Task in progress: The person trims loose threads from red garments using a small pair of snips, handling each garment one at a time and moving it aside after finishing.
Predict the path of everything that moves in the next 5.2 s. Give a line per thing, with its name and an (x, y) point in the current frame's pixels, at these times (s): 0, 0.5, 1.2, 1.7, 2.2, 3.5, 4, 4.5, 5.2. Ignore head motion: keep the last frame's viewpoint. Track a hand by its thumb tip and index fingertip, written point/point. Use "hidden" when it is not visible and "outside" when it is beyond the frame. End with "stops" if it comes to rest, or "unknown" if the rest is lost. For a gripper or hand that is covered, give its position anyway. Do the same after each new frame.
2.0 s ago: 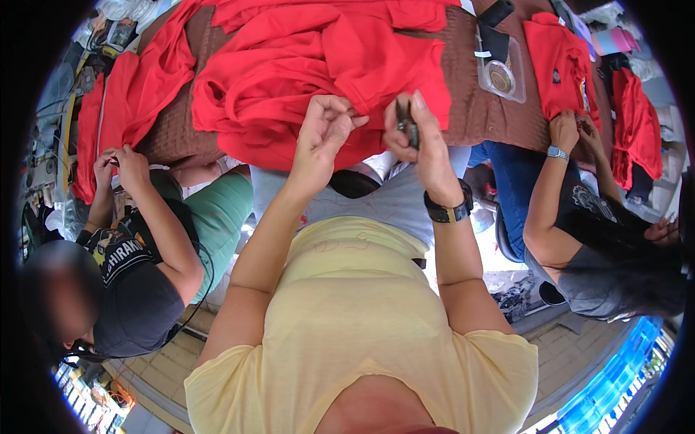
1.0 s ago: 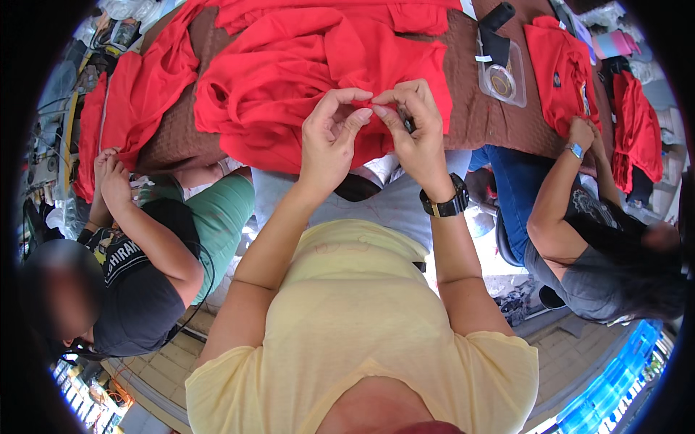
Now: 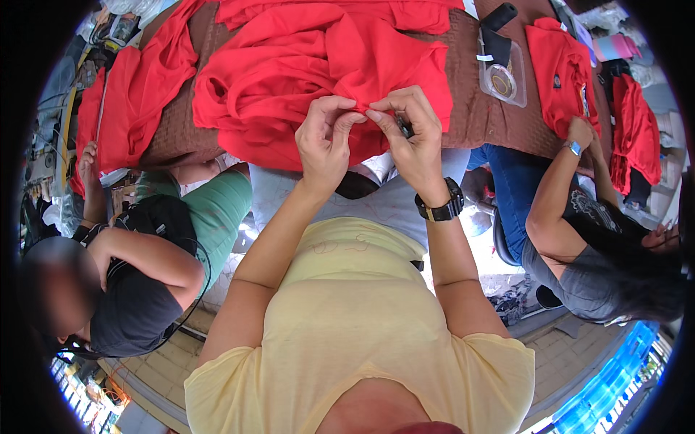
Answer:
small thread snips: (403, 125) (379, 141) (373, 135) (399, 117) (399, 113) (401, 141) (404, 114) (411, 113) (365, 131)
left hand: (352, 109)/(351, 107) (348, 109)/(349, 110) (358, 116)/(356, 119) (365, 119)/(353, 97) (362, 113)/(348, 97) (355, 115)/(345, 105) (346, 102)/(348, 101) (360, 109)/(360, 104) (352, 122)/(349, 120)
right hand: (374, 117)/(380, 107) (381, 120)/(367, 148) (373, 111)/(367, 147) (379, 108)/(379, 97) (375, 107)/(378, 103) (391, 112)/(384, 134) (379, 102)/(383, 98) (387, 103)/(390, 102) (372, 126)/(374, 153)

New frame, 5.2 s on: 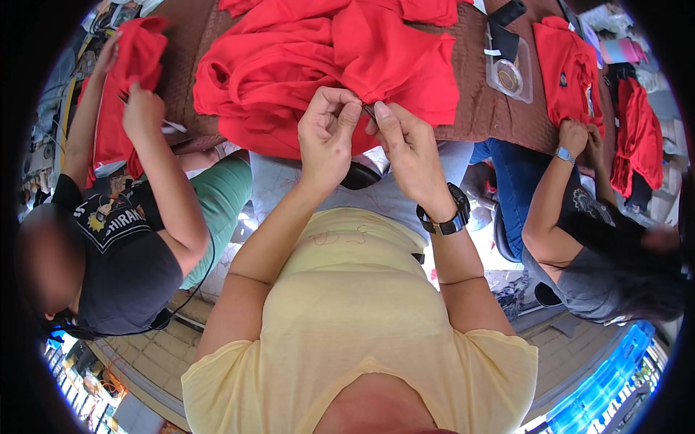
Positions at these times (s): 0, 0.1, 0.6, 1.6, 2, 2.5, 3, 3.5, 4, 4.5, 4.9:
small thread snips: (370, 113) (371, 109) (378, 112) (393, 119) (379, 107) (397, 113) (395, 112) (440, 81) (440, 93) (438, 122) (405, 119)
left hand: (358, 103)/(355, 102) (361, 104)/(357, 103) (372, 106)/(368, 106) (357, 101)/(354, 99) (356, 98)/(357, 101) (351, 100)/(351, 97) (353, 88)/(367, 67) (342, 69)/(347, 64) (391, 82)/(381, 80) (390, 91)/(388, 90) (386, 98)/(383, 98)
right hand: (378, 107)/(379, 136) (377, 104)/(378, 132) (372, 99)/(382, 122) (387, 123)/(396, 110) (386, 121)/(387, 107) (391, 120)/(401, 113) (376, 113)/(404, 100) (405, 75)/(404, 68) (418, 83)/(408, 80) (453, 95)/(414, 114) (411, 96)/(393, 127)

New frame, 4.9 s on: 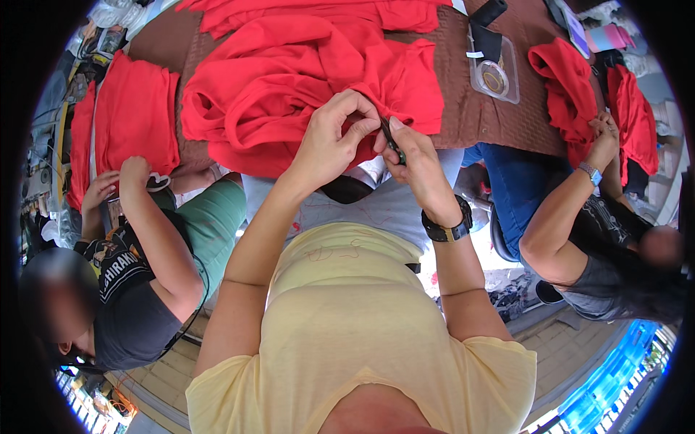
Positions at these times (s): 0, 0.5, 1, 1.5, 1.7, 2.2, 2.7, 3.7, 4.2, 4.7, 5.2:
red shirt: (311, 92) (315, 105) (303, 112) (306, 105) (309, 102) (320, 103) (276, 113) (305, 92) (309, 97) (313, 68) (313, 103)
small thread snips: (392, 141) (433, 145) (414, 141) (444, 106) (445, 104) (474, 116) (426, 93) (429, 32) (350, 51) outside (467, 118)
left hand: (372, 120)/(369, 121) (367, 197)/(367, 193) (345, 162)/(349, 134) (325, 196)/(330, 189) (270, 141)/(268, 127) (208, 137)/(205, 125) (351, 139)/(357, 99) (233, 113)/(223, 90) (259, 44)/(245, 39) (165, 16)/outside (341, 124)/(336, 107)
right hand: (397, 118)/(381, 150) (443, 120)/(427, 158) (390, 140)/(400, 127) (420, 96)/(426, 97) (419, 98)/(424, 96) (446, 108)/(453, 100) (384, 68)/(391, 58) (376, 24)/(379, 14) (326, 53)/(316, 23) outside (435, 104)/(441, 101)

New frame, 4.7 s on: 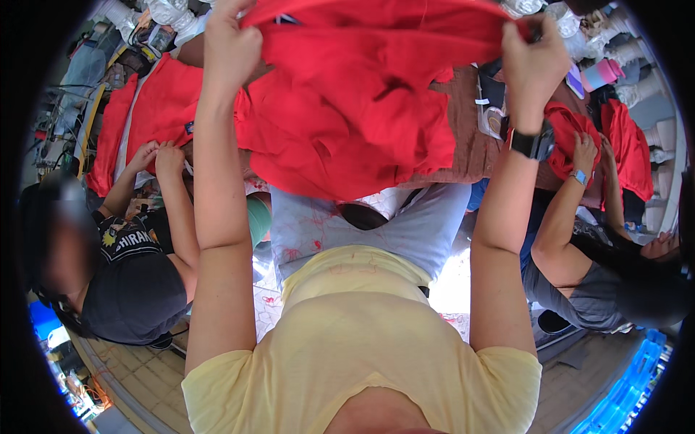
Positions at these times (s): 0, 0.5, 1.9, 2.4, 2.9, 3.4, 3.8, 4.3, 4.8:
red shirt: (353, 98) (346, 129) (355, 124) stops
small thread snips: (531, 30) (467, 148) (412, 153) (395, 150) (439, 164) (434, 139) (422, 145) (399, 158) (435, 152)
left hand: (250, 29)/outside (369, 144)/(367, 131) (382, 134)/(380, 134) (378, 135)/(377, 133) (373, 168)/(370, 160) (387, 132)/(398, 111) (391, 140)/(400, 129) (384, 140)/(384, 139) (379, 170)/(375, 161)
right hand: (503, 20)/(515, 25) (442, 136)/(447, 135) (412, 134)/(397, 152) (394, 129)/(387, 156) (431, 135)/(424, 161) (412, 129)/(407, 133) (403, 139)/(401, 145) (402, 140)/(390, 165) (415, 138)/(407, 158)

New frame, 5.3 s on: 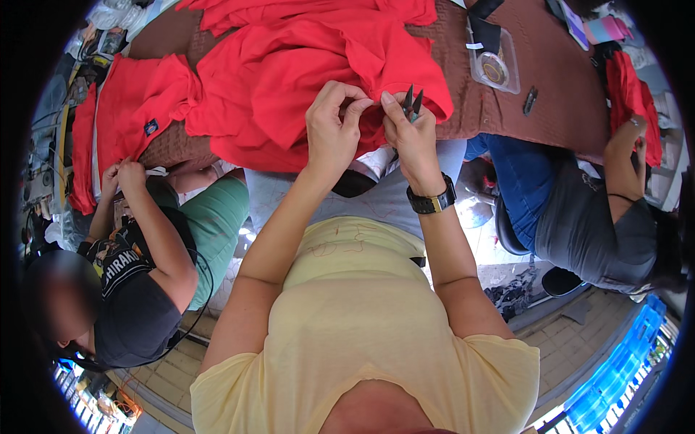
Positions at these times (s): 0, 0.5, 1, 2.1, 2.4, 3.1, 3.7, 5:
small thread snips: (412, 106) (404, 108) (367, 115) (407, 111) (411, 110) (398, 80) (400, 93) (390, 127)
left hand: (365, 100)/(359, 92) (357, 98)/(354, 98) (351, 101)/(351, 104) (358, 111)/(350, 99) (356, 94)/(355, 84) (343, 89)/(341, 90) (351, 90)/(350, 80) (357, 97)/(355, 97)
right hand: (386, 94)/(386, 106) (379, 97)/(376, 113) (376, 111)/(365, 133) (380, 98)/(376, 110) (391, 97)/(393, 79) (373, 73)/(381, 88) (377, 81)/(376, 85) (391, 101)/(382, 123)

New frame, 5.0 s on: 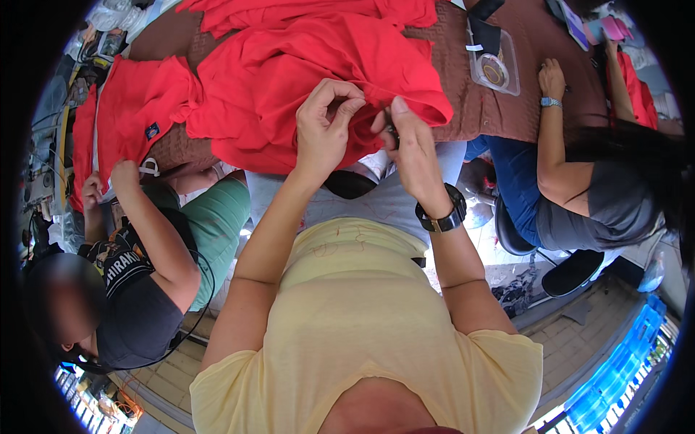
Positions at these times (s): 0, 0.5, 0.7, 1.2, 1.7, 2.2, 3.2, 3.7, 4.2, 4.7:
small thread snips: (391, 129) (381, 113) (415, 108) (391, 103) (413, 97) (428, 111) (416, 112) (402, 111) (387, 151) (386, 144)
left hand: (358, 99)/(357, 99) (359, 102)/(358, 102) (347, 118)/(345, 115) (345, 84)/(349, 87) (365, 209)/(365, 195) (356, 98)/(355, 90) (372, 110)/(376, 90) (367, 109)/(362, 107) (369, 120)/(364, 120) (365, 114)/(364, 117)
right hand: (393, 103)/(383, 125) (383, 93)/(374, 129) (388, 96)/(395, 92) (368, 103)/(367, 94) (389, 98)/(382, 90) (405, 96)/(414, 91) (394, 103)/(401, 94) (385, 107)/(393, 100) (393, 133)/(371, 155) (393, 128)/(373, 150)

